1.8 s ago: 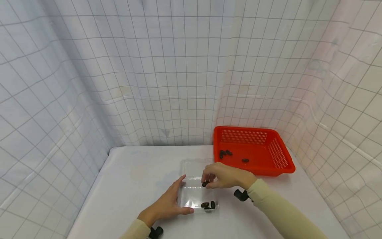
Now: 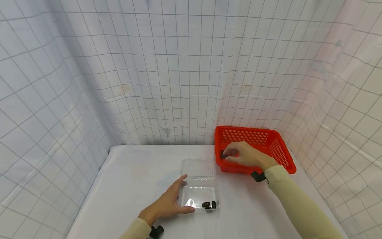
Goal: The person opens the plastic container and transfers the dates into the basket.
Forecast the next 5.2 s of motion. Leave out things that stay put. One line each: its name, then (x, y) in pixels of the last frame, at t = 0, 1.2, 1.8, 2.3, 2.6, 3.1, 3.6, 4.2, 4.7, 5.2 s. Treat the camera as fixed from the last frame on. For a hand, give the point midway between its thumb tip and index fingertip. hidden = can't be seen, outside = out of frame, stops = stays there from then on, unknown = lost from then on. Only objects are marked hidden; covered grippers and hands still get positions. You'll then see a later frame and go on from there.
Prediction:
dark brown date: (224, 157) (229, 151) (227, 158) stops
right hand: (218, 158) (223, 152) (224, 149) (222, 151) (218, 153) (211, 162) (201, 179) (195, 198) (195, 206) (199, 207)

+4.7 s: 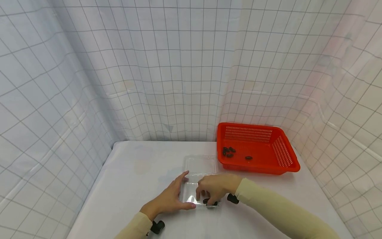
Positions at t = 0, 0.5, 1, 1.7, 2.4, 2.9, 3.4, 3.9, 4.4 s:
dark brown date: (206, 200) (207, 199) (208, 194) (210, 186) (212, 182) (216, 176) (222, 166) (226, 159) (228, 154)
right hand: (197, 203) (201, 204) (199, 201) (198, 192) (204, 185) (208, 179) (214, 169) (218, 161) (221, 156)

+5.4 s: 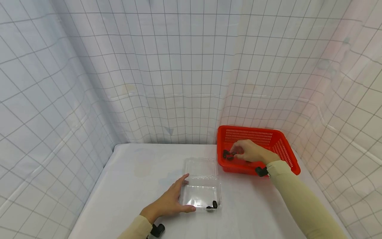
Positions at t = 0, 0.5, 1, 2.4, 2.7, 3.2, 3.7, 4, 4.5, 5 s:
dark brown date: (209, 207) (209, 207) (209, 207) (209, 207) (209, 207) (209, 207) (207, 206) (206, 205) (203, 201) (204, 196)
right hand: (227, 155) (227, 155) (226, 157) (205, 189) (203, 197) (200, 205) (201, 207) (200, 206) (198, 200) (198, 197)

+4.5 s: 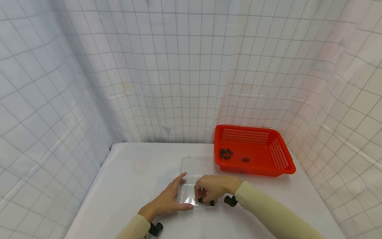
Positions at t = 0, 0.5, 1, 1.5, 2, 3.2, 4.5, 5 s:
dark brown date: (201, 200) (201, 195) (203, 190) (203, 187) (208, 178) (224, 158) (233, 162) (233, 162)
right hand: (195, 199) (195, 196) (197, 190) (197, 189) (201, 181) (217, 161) (228, 149) (228, 152)

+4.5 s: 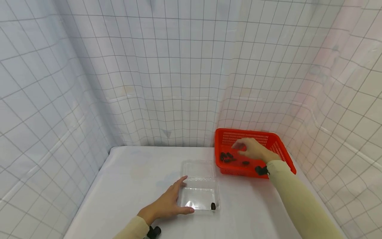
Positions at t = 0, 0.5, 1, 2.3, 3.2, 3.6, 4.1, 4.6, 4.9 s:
dark brown date: (213, 206) (213, 206) (213, 206) (213, 206) (205, 198) (204, 195) (204, 195) (203, 197) (203, 193)
right hand: (229, 152) (229, 154) (219, 165) (202, 202) (197, 206) (196, 204) (195, 204) (195, 199) (196, 196)

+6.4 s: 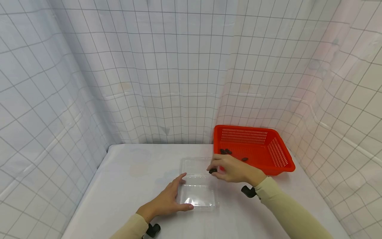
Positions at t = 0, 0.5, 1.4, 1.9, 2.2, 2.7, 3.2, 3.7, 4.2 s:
dark brown date: (213, 171) (217, 165) (225, 157) (228, 152) (230, 150) (236, 145) (237, 144) (238, 142) (235, 155)
right hand: (204, 174) (209, 168) (217, 159) (220, 156) (224, 152) (228, 147) (229, 146) (229, 144) (231, 143)

